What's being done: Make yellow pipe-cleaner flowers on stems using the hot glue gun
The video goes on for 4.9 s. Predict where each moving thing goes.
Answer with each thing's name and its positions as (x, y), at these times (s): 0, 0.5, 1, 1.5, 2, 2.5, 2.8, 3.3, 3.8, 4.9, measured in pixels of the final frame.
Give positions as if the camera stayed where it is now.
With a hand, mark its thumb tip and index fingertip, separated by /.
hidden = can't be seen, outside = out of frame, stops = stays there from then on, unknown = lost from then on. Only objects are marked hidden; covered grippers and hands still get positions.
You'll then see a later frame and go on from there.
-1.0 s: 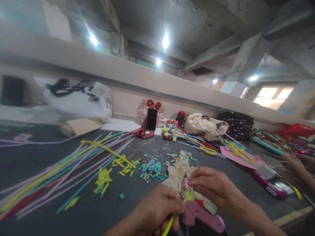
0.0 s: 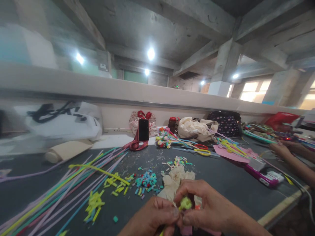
yellow pipe-cleaner flower on stem: (184, 206) (178, 199) (178, 199) (171, 194) (171, 191) (167, 192) (160, 201) outside outside outside
left hand: (180, 210)/(179, 234) (177, 200)/(180, 220) (177, 199)/(181, 219) (172, 193)/(177, 208) (173, 191)/(175, 207) (169, 187)/(173, 197) (161, 191)/(168, 197) outside (75, 235)/outside (97, 234)/outside
right hand: (184, 225)/(176, 208) (185, 188)/(173, 185) (180, 188)/(172, 194) (188, 169)/(176, 174) (175, 174)/(167, 175) (182, 167)/(174, 166) (180, 184)/(175, 178) (155, 200)/(152, 196) (132, 191)/(128, 198) (129, 205)/(129, 209)

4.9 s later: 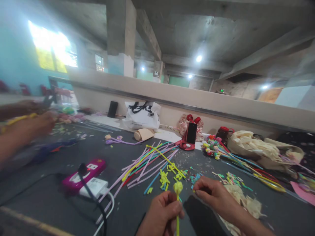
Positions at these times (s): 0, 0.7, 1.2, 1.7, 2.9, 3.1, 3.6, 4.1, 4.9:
yellow pipe-cleaner flower on stem: (178, 202) (208, 200) (215, 199) (218, 198) (219, 199) (220, 201) (222, 202) (221, 204) (220, 205)
short yellow pipe-cleaner piece: (194, 192) (213, 190) (219, 187) (222, 187) (226, 189) (224, 190) (226, 195) stops
left hand: (184, 200)/(179, 206) (214, 190)/(211, 197) (221, 187)/(219, 196) (221, 185)/(221, 197) (223, 187)/(224, 202) (226, 191)/(223, 201) (227, 192)/(224, 202) (228, 193)/(222, 200) (225, 194)/(219, 201)
right hand: (196, 192)/(196, 196) (214, 191)/(212, 189) (221, 191)/(220, 185) (227, 189)/(223, 186) (229, 189)/(229, 194) (225, 189)/(226, 196) (230, 195)/(228, 198) (227, 196)/(227, 199) (232, 194)/(228, 191)

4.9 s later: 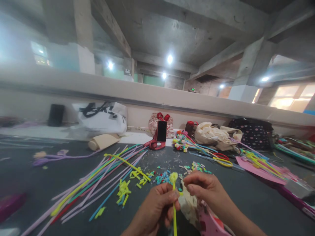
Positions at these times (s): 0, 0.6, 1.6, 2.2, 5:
yellow pipe-cleaner flower on stem: (174, 205) (175, 205) (174, 199) (173, 209) (186, 204)
short yellow pipe-cleaner piece: (180, 193) (187, 187) (178, 189) (178, 188) (190, 195)
left hand: (179, 191)/(175, 200) (179, 190)/(180, 199) (174, 185)/(178, 191) (177, 186)/(177, 198) (189, 190)/(192, 209)
right hand: (186, 188)/(183, 186) (187, 192)/(184, 190) (179, 185)/(182, 191) (194, 184)/(195, 190) unknown

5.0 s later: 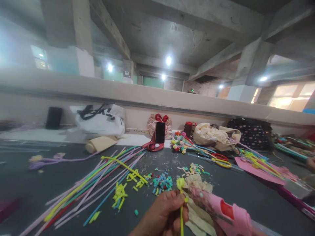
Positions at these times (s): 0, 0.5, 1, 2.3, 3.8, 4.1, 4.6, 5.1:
yellow pipe-cleaner flower on stem: (182, 207) (181, 207) (178, 205) (182, 214) (184, 228) (183, 227) (182, 212) (178, 204)
short yellow pipe-cleaner piece: (186, 197) (186, 197) (182, 194) (188, 207) (197, 215) (196, 213) hidden hidden
left hand: (184, 193)/(187, 212) (184, 192)/(185, 208) (183, 190)/(181, 204) (187, 201)/(186, 219) (190, 220)/outside (190, 217)/(195, 234) (186, 201)/(190, 217) (180, 190)/(183, 205)

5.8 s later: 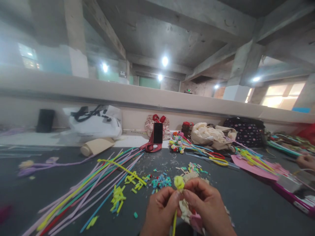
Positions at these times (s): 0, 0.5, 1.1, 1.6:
yellow pipe-cleaner flower on stem: (177, 207) (178, 206) (179, 191) (179, 191)

